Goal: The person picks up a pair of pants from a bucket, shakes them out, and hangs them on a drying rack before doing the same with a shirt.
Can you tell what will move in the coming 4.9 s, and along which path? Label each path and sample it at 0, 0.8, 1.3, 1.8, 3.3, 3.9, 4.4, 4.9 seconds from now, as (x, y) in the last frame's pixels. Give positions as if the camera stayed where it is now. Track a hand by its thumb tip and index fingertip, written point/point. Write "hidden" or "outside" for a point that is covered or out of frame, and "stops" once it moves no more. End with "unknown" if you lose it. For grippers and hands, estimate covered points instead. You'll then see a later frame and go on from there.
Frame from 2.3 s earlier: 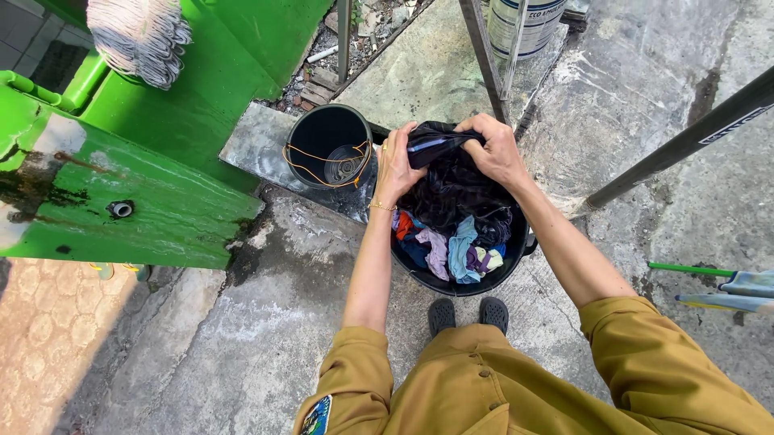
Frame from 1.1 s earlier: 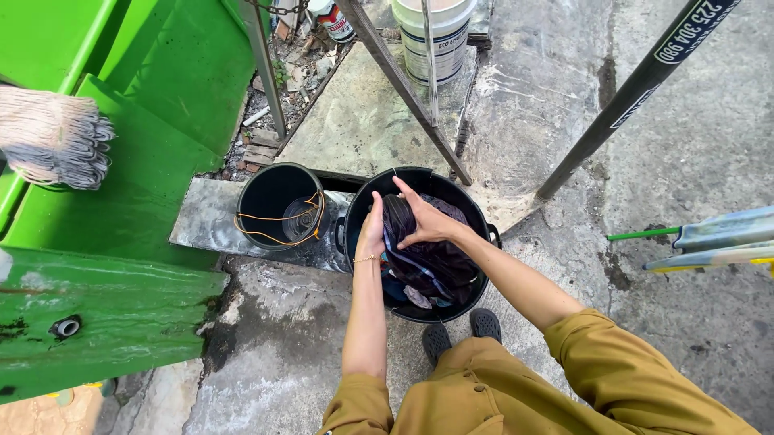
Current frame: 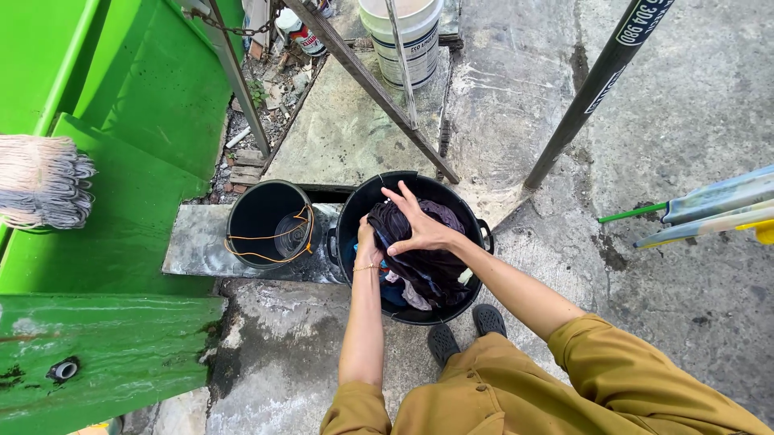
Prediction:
dark plaid garment: (411, 251) (402, 230) (377, 219) (385, 215) (375, 196) (383, 192) (390, 190) (392, 201)
left hand: (372, 211)/(380, 207) (352, 229)/(388, 202) (357, 206)/(368, 199) (380, 204)/(386, 198) (372, 182)/(384, 172) (378, 191)/(397, 184) (379, 192)/(396, 198) (385, 182)/(398, 192)
right hand: (398, 248)/(385, 192) (366, 240)/(352, 216) (377, 212)/(381, 194) (399, 196)/(395, 206) (382, 231)/(389, 194) (397, 238)/(398, 231) (410, 242)/(409, 242) (414, 205)/(392, 227)

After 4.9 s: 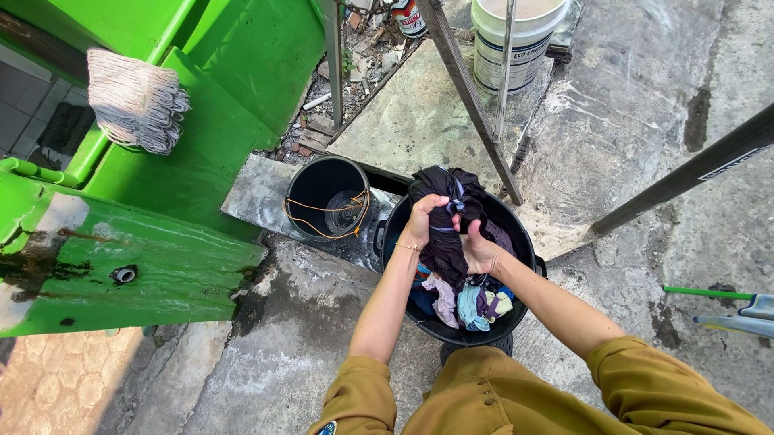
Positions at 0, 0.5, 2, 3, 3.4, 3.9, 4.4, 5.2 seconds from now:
dark plaid garment: (445, 220) (444, 227) (449, 227) (426, 220) (445, 240) (459, 234) (473, 242) (451, 238)
left hand: (443, 199)/(453, 212) (445, 223)/(463, 241) (373, 204)/(440, 163) (433, 195)/(427, 200) (440, 203)/(445, 213) (436, 231)/(455, 238) (472, 231)/(458, 217) (384, 198)/(455, 172)
right hand: (466, 231)/(437, 244) (455, 176)/(434, 186) (442, 234)/(432, 222) (430, 242)/(449, 239) (472, 215)/(435, 239) (464, 183)/(445, 184) (428, 202)/(438, 202) (428, 213)/(427, 220)

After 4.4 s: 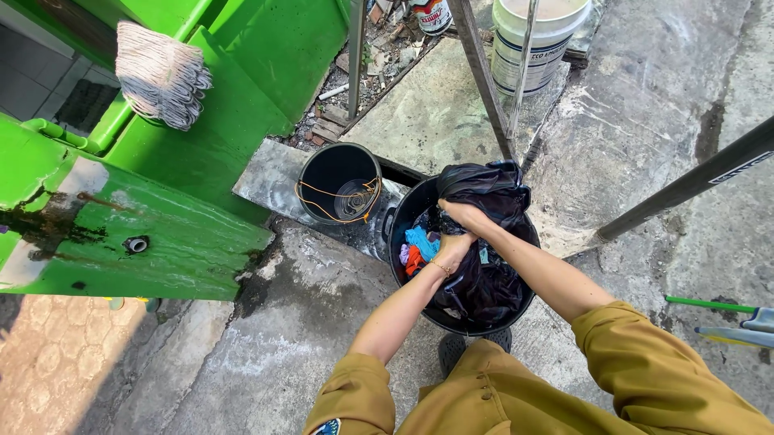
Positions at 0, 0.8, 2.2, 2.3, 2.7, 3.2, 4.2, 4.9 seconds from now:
dark plaid garment: (481, 242) (462, 234) (463, 240) (460, 243) (457, 253) (466, 256) (453, 253) (463, 263)
left hand: (482, 230)/(468, 216) (399, 188)/(471, 168) (461, 199)/(459, 210) (460, 202)/(459, 215) (447, 209)/(454, 217) (470, 225)/(470, 220) (444, 224)/(448, 226) (462, 250)/(465, 247)
right hand: (439, 200)/(448, 201) (440, 208)/(439, 215) (482, 192)/(464, 193) (481, 192)/(467, 190) (464, 185)/(458, 185) (450, 187)/(451, 183) (465, 222)/(456, 239) (454, 215)/(453, 204)

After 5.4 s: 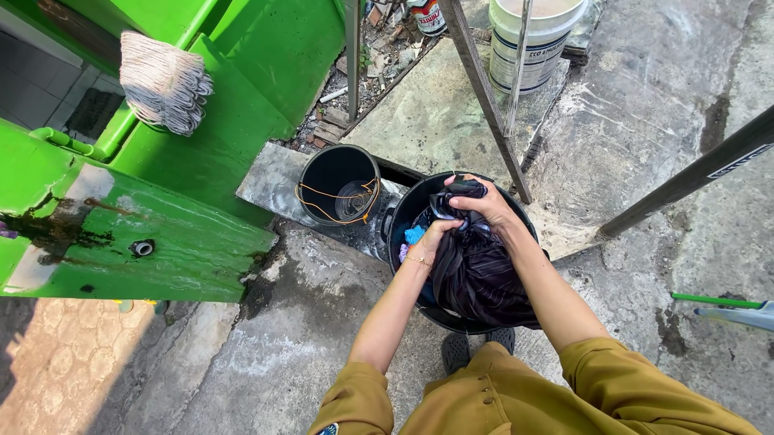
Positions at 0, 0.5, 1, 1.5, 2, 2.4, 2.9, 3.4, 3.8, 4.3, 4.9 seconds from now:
dark plaid garment: (474, 260) (481, 259) (479, 258) (476, 260) (479, 264) (462, 227) (457, 221) (455, 219) (450, 227) (455, 236) (456, 241)
left hand: (460, 223)/(470, 220) (480, 232)/(471, 222) (465, 224)/(470, 223) (483, 227)/(478, 212) (479, 222)/(469, 218) (450, 193)/(444, 191) (423, 192)/(439, 191) (421, 203)/(443, 196) (424, 212)/(438, 202) (432, 206)/(442, 205) (439, 215)/(447, 210)
right hand: (454, 205)/(458, 195) (448, 196)/(451, 190) (490, 176)/(454, 159) (434, 200)/(445, 197) (441, 196)/(445, 190) (499, 221)/(493, 196) (477, 215)/(486, 204) (478, 224)/(463, 215) (531, 214)/(515, 210) (473, 208)/(467, 195) (454, 203)/(461, 208)

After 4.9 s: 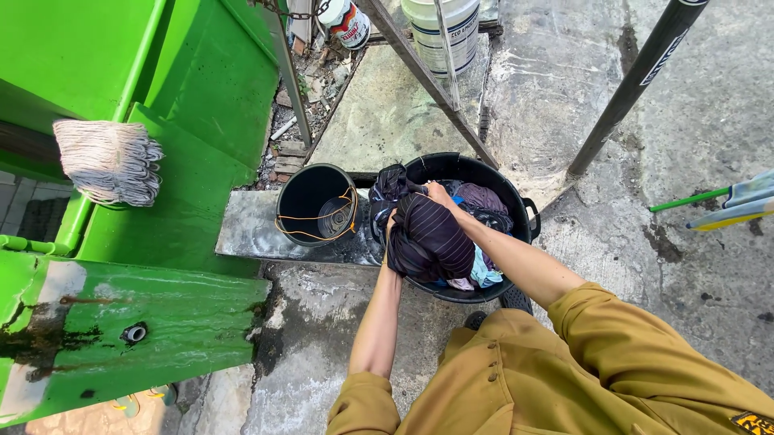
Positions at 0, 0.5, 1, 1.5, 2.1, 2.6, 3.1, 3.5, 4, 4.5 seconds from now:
dark plaid garment: (427, 230) (414, 220) (419, 207) (426, 198) (438, 208) (452, 206) (572, 153) (748, 88) outside outside
left hand: (403, 212)/(409, 204) (417, 219)/(405, 214) (383, 224)/(398, 229) (397, 201)/(397, 194) (449, 240)/(469, 218) (454, 226)/(441, 196) (540, 145)/(536, 134) (707, 87)/(696, 72) (764, 26)/(757, 38) outside
right hand: (413, 195)/(422, 198) (422, 191)/(419, 162) (417, 193)/(425, 168) (453, 162)/(448, 167) (407, 193)/(403, 185) (444, 171)/(447, 171) (620, 104)/(612, 112) outside outside outside

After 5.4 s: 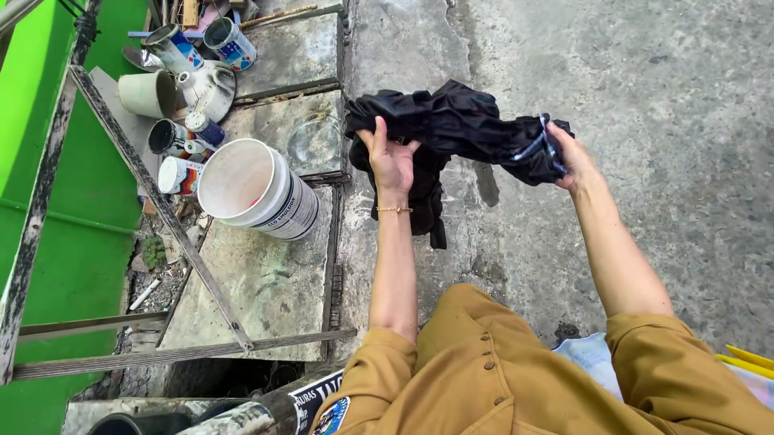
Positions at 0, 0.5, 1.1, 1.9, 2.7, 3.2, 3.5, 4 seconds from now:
dark plaid garment: (447, 133) (419, 75) (363, 13) outside outside outside outside outside
left hand: (378, 120)/(361, 107) (346, 58)/(332, 49) outside outside outside outside outside outside
right hand: (549, 125)/(536, 134) (473, 91)/(456, 90) outside outside outside outside outside outside

